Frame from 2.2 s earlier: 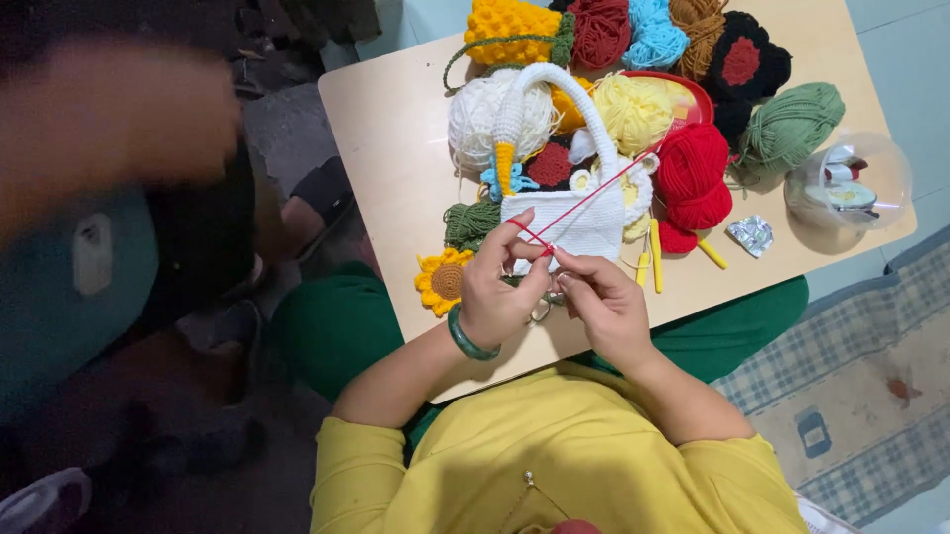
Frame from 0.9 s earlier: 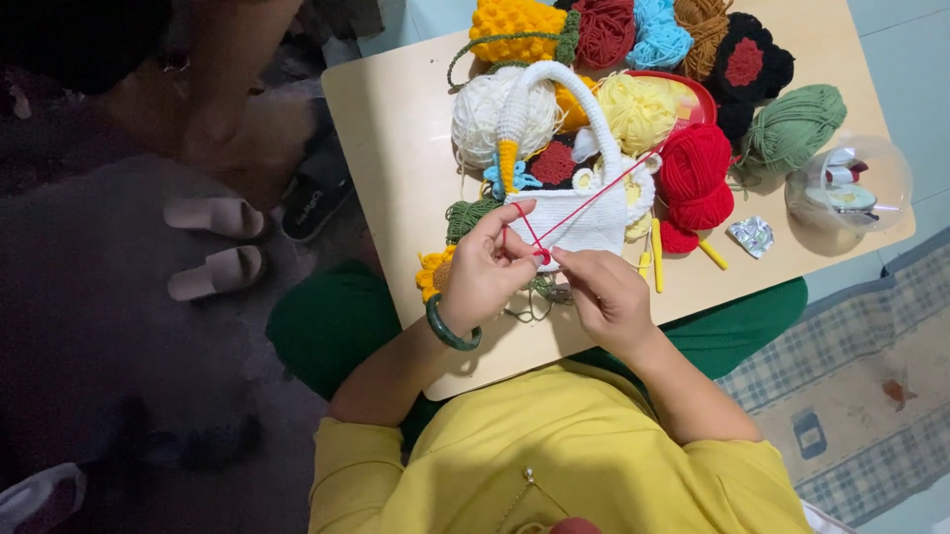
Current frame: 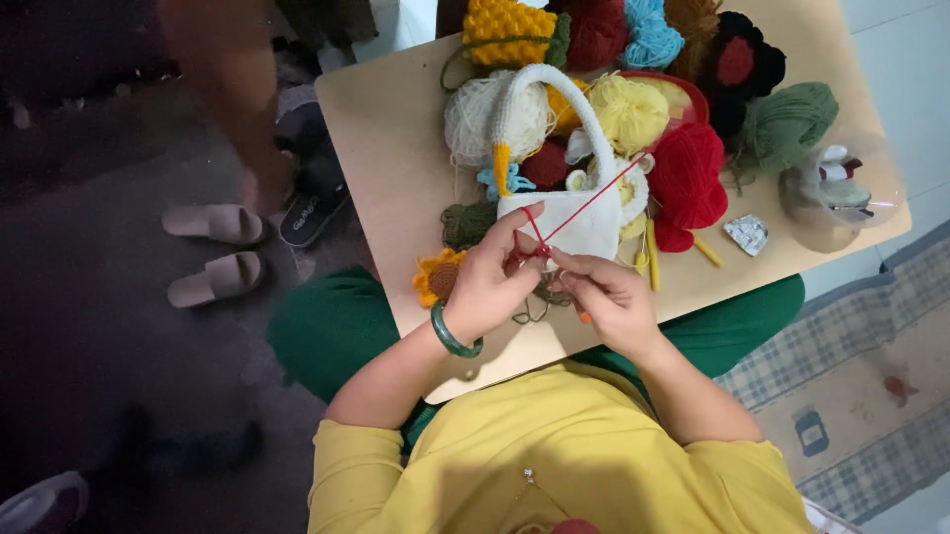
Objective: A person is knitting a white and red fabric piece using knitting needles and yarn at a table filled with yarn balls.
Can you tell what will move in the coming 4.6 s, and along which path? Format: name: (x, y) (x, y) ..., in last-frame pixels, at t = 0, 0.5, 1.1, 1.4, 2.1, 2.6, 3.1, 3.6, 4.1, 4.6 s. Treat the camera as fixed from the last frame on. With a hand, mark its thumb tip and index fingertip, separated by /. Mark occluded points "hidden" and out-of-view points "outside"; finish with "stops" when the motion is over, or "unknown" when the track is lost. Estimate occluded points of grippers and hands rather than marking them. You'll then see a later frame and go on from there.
yellow-handled crochet hook: (566, 279) (571, 298) (561, 265) (558, 259) (563, 259) (561, 263) (567, 275) (567, 285) (563, 267) (559, 267)
left hand: (536, 261)/(538, 204) (546, 257)/(556, 214) (541, 262)/(538, 203) (536, 262)/(536, 206) (542, 266)/(542, 206) (529, 263)/(535, 209) (543, 270)/(548, 211) stops

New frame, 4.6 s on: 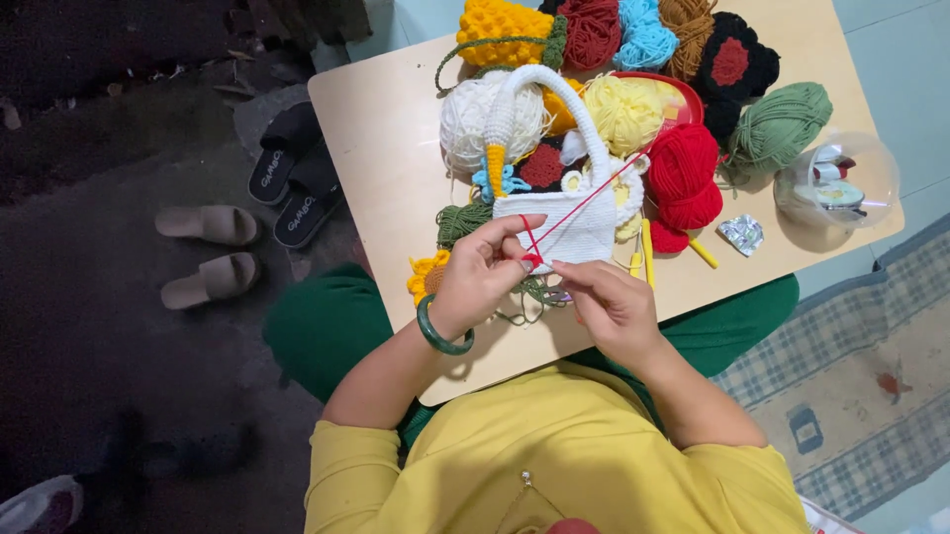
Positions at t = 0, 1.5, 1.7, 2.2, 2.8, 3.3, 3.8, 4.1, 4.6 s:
small red crochet piece: (531, 261) (540, 253) (542, 252) (538, 250) (543, 248) (544, 245) (539, 244) (529, 246) (530, 250)
left hand: (528, 264)/(537, 217) (532, 259)/(538, 218) (536, 259)/(538, 214) (532, 258)/(536, 214) (535, 257)/(539, 213) (536, 254)/(541, 209) (531, 257)/(521, 201) (524, 257)/(522, 200) (525, 257)/(539, 208)
right hand: (571, 280)/(555, 268) (570, 274)/(547, 260) (571, 275)/(552, 258) (567, 276)/(548, 259) (568, 274)/(549, 256) (560, 271)/(551, 244) (552, 262)/(552, 243) (555, 264)/(538, 247) (559, 273)/(542, 247)

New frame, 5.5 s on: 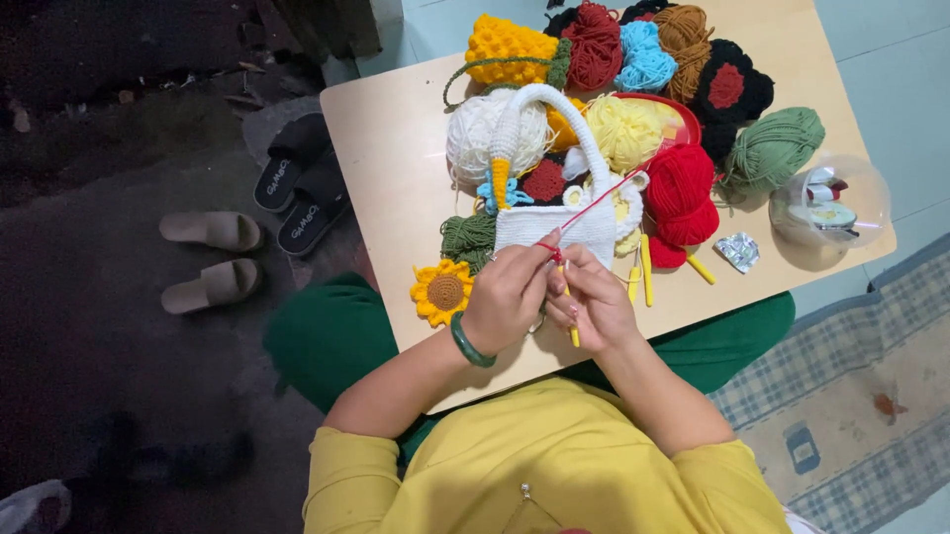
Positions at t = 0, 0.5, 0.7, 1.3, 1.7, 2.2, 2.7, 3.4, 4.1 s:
small red crochet piece: (554, 254) (543, 260) (541, 259) (536, 268) stops
yellow-handled crochet hook: (568, 304) (558, 276) (559, 272) (560, 280) (568, 285) (573, 291) (568, 297) (568, 295) (558, 281)
left hand: (543, 264)/(560, 238) (535, 269)/(540, 222) (531, 266)/(538, 224) (528, 268)/(543, 240) (534, 267)/(547, 235) (535, 269)/(550, 241) (539, 278)/(550, 243) (541, 274)/(547, 241) (538, 272)/(544, 248)
right hand: (566, 268)/(559, 257) (565, 277)/(568, 261) (566, 281)/(563, 265) (571, 290)/(558, 287) (573, 286)/(567, 277) (581, 294)/(569, 272) (568, 285)/(556, 257) (572, 290)/(561, 263) (571, 291)/(553, 272)

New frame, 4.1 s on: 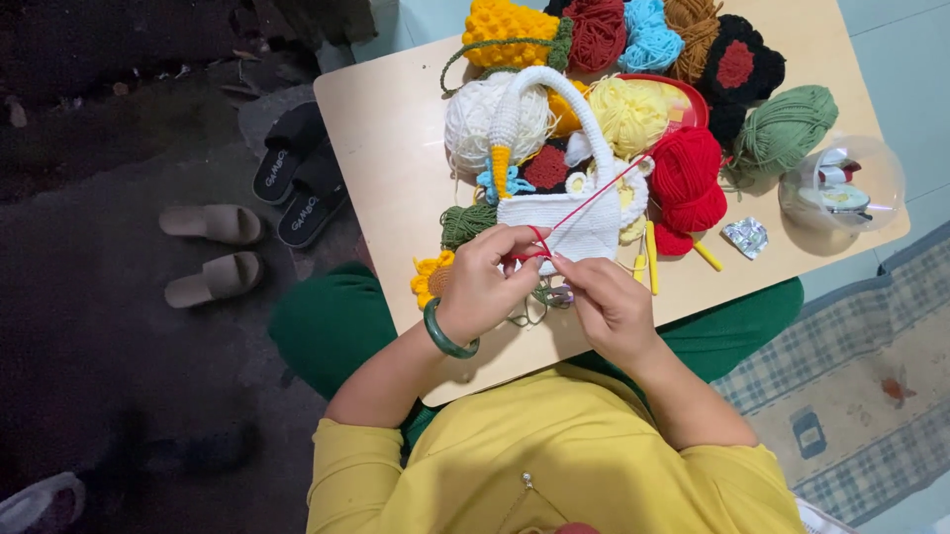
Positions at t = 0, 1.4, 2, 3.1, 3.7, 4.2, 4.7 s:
small red crochet piece: (542, 254) (537, 255) (540, 252) (548, 249) (550, 255) (561, 250) (548, 246)
yellow-handled crochet hook: (560, 267) (557, 267) (559, 264) (566, 260) (572, 280) (579, 303) (568, 261)
left hand: (539, 259)/(545, 234) (537, 256)/(546, 227) (536, 257)/(548, 225) (545, 259)/(540, 210) (550, 266)/(558, 230) (560, 256)/(567, 237) (544, 255)/(546, 209)
right hand: (574, 278)/(554, 259) (564, 278)/(547, 257) (566, 276)/(548, 256) (567, 267)/(559, 249) (575, 276)/(562, 250) (572, 271)/(562, 240) (573, 271)/(573, 246)

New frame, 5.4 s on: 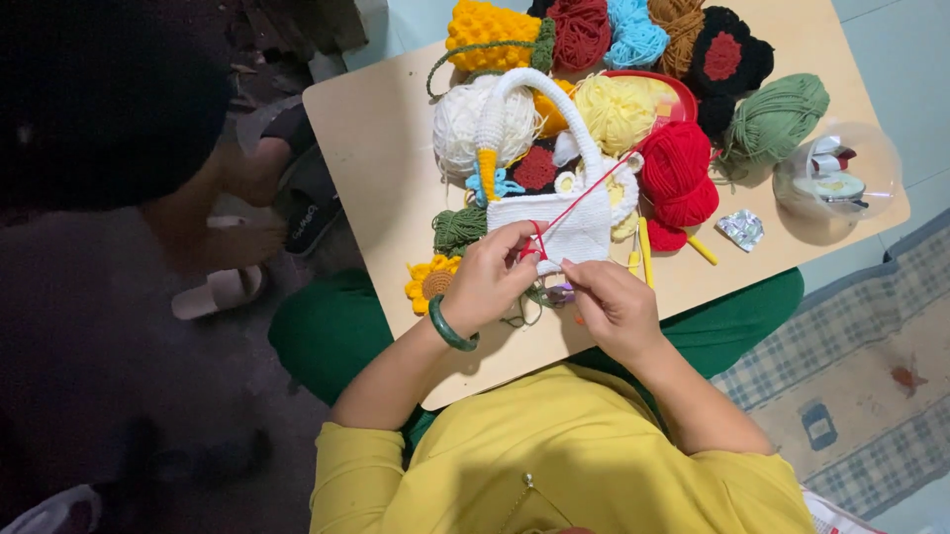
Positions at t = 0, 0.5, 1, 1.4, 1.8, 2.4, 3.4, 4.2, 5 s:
yellow-handled crochet hook: (561, 267) (563, 273) (570, 285) (566, 283) (564, 279) (567, 283) (563, 270) (562, 265) (565, 282)
left hand: (533, 255)/(543, 225) (532, 258)/(540, 226) (537, 265)/(549, 237) (540, 263)/(545, 238) (536, 264)/(543, 230) (540, 269)/(548, 230) (541, 264)/(554, 249) (544, 257)/(533, 212) (544, 263)/(549, 234)
right hand: (576, 278)/(560, 271) (571, 276)/(562, 263) (579, 284)/(571, 266) (570, 281)/(555, 254) (574, 278)/(555, 256) (576, 280)/(563, 258) (577, 279)/(557, 269) (563, 266)/(565, 242) (568, 277)/(551, 249)

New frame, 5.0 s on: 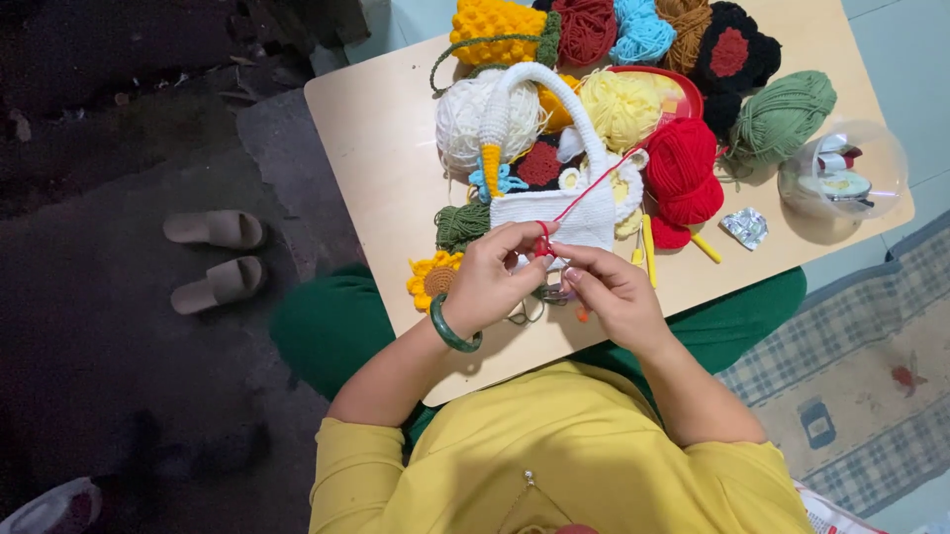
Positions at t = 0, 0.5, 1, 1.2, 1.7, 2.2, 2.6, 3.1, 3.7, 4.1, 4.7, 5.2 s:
yellow-handled crochet hook: (567, 279) (577, 302) (566, 263) (565, 262) (570, 280) (569, 283) (569, 279) (568, 278) (564, 265) stops
left hand: (546, 260)/(551, 230) (550, 257)/(564, 237) (543, 259)/(547, 216) (543, 261)/(549, 218) (542, 259)/(550, 225) (543, 265)/(555, 235) (541, 261)/(548, 227) (538, 262)/(544, 232) (541, 257)/(549, 224) (543, 256)/(547, 220) (545, 249)/(564, 225) (538, 250)/(524, 205)
right hand: (571, 274)/(553, 246) (566, 267)/(558, 241) (571, 268)/(570, 247) (574, 271)/(565, 256) (583, 280)/(571, 266) (573, 283)/(559, 259) (580, 277)/(562, 257) (584, 274)/(561, 260) (580, 275)/(559, 259) (575, 272)/(557, 263) (574, 269)/(558, 262) (569, 269)/(552, 256)

